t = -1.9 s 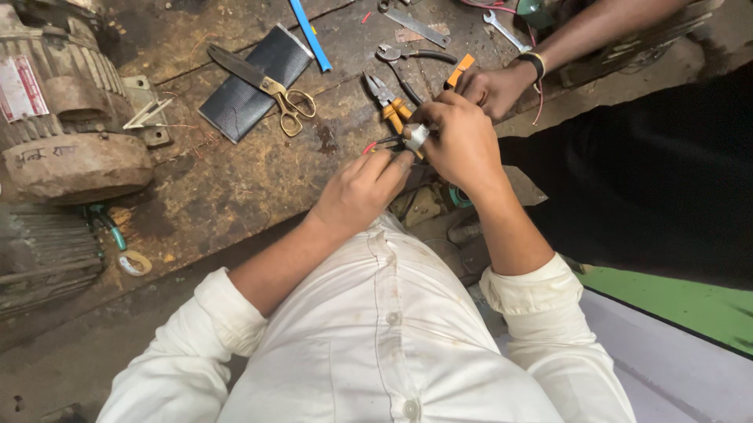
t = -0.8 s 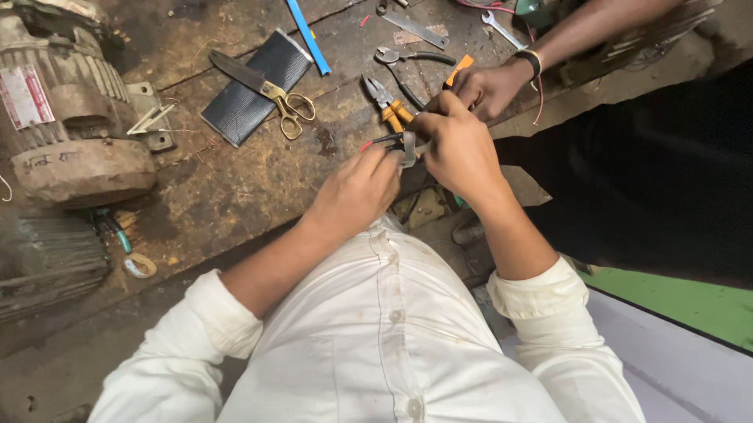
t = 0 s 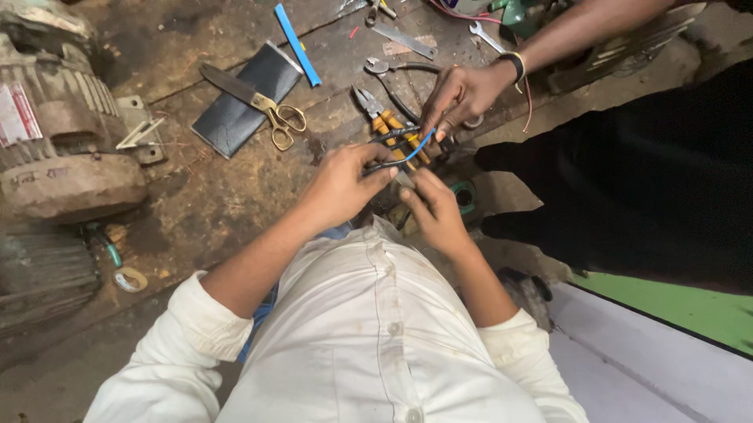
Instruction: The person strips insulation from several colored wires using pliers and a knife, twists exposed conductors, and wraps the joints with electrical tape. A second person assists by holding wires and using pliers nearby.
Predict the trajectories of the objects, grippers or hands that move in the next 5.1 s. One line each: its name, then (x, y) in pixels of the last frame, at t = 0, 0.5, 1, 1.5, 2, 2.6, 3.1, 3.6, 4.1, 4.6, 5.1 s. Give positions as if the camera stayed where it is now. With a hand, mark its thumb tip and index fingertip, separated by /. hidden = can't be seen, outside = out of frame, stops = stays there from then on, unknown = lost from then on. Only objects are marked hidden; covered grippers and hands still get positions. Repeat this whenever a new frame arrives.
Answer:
black electrical tape roll: (404, 181) (414, 188) (417, 181) (418, 172) (419, 162) (417, 166) (416, 169) hidden hidden hidden hidden
bundle of spliced colored wires: (395, 155) (398, 156) (399, 157) (394, 157) (395, 154) (386, 146) (400, 154) (402, 150) (384, 141) (404, 148) (399, 147)
left hand: (393, 175)/(388, 162) (392, 176)/(386, 163) (387, 183)/(392, 167) (391, 180)/(386, 166) (400, 169)/(393, 155) (384, 176)/(381, 156) (401, 173)/(405, 163) (387, 164)/(385, 159) (390, 175)/(393, 152) (396, 162)/(404, 167) (395, 166)/(391, 155)
right hand: (399, 196)/(401, 188) (407, 202)/(418, 168) (417, 190)/(421, 169) (399, 147)/(401, 135) (412, 175)/(409, 147) (397, 141)/(395, 126) (414, 174)/(414, 152) (416, 168)/(413, 161) (403, 149)/(398, 127) (414, 175)/(413, 155) (417, 145)/(411, 129)

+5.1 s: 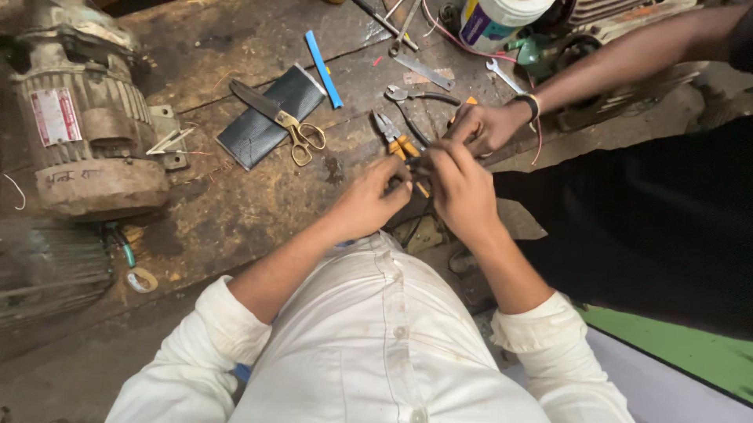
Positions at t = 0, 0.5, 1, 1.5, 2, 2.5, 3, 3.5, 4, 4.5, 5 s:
black electrical tape roll: hidden hidden (468, 257) (478, 177) (480, 190) (432, 228) (407, 232) (413, 229) (405, 218) (404, 201) (408, 216)
bundle of spliced colored wires: (413, 170) (402, 166) (416, 171) (408, 162) (409, 171) (409, 182) (411, 187) (413, 183) (418, 186) (428, 178) (422, 184)
left hand: (407, 188)/(404, 178) (411, 200)/(414, 183) (421, 195)/(409, 180) (408, 156)/(412, 163) (397, 190)/(391, 162) (401, 221)/(398, 214) (394, 222)/(389, 214) (383, 201)/(388, 195) (384, 207)/(394, 196) (393, 221)/(389, 209) (391, 209)/(390, 198)
right hand: (430, 170)/(426, 155) (421, 176)/(415, 160) (457, 254)/(461, 244) (471, 174)/(492, 156) (479, 189)/(476, 193) (428, 244)/(435, 243) (399, 246)/(413, 239) (409, 241)/(413, 227) (399, 230)/(408, 207) (413, 217)/(433, 195) (407, 229)/(410, 209)

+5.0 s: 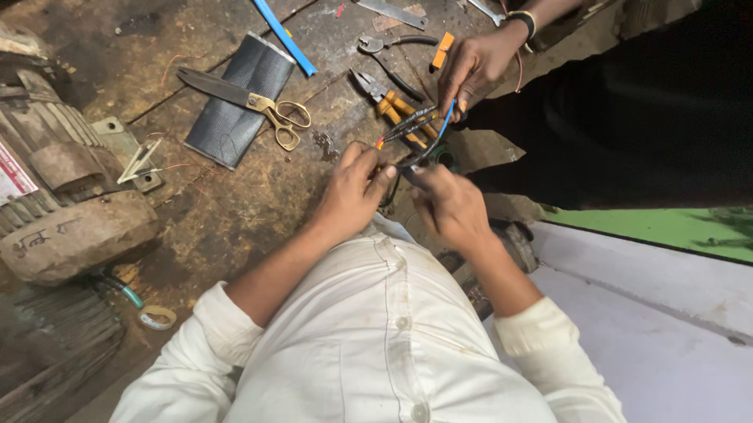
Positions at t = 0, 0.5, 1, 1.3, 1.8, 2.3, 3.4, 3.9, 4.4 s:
black electrical tape roll: (413, 175) (396, 131) (415, 166) (398, 133) (418, 163) (397, 133) (394, 132) (403, 123) (404, 139)
bundle of spliced colored wires: (418, 139) (422, 129) (415, 132) (419, 120) (416, 137) (419, 131) (413, 130) (393, 149) (402, 124)
left hand: (393, 172)/(387, 161) (405, 155)/(398, 151) (391, 165)/(382, 153) (404, 156)/(391, 151) (399, 158)/(389, 149) (406, 157)/(385, 159) (397, 139)/(383, 159) (407, 160)/(383, 152) (395, 142)/(377, 138)
right hand: (413, 189)/(416, 168) (422, 170)/(443, 162) (429, 172)/(443, 166) (418, 167)/(429, 154) (426, 165)/(436, 158) (440, 149)/(458, 152) (410, 159)/(417, 147) (430, 142)/(434, 126) (413, 142)/(424, 131)

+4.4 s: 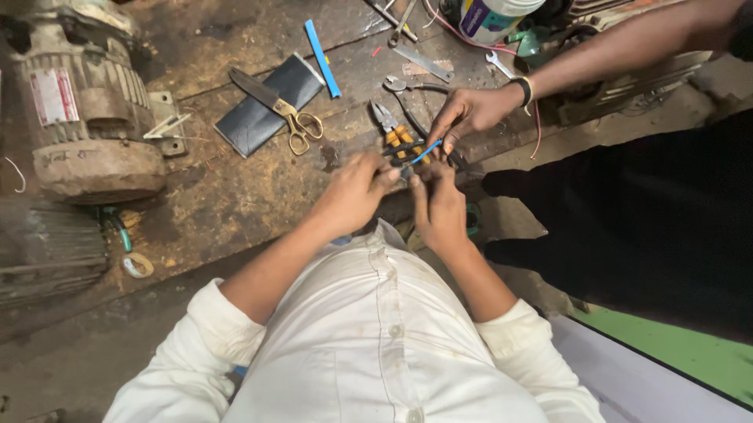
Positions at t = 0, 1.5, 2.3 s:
black electrical tape roll: (407, 173) (392, 150) (396, 144)
left hand: (397, 173)/(384, 166) (395, 158)/(385, 158) (398, 155)/(383, 162)
right hand: (415, 178)/(428, 170) (403, 171)/(412, 158) (399, 174)/(402, 156)

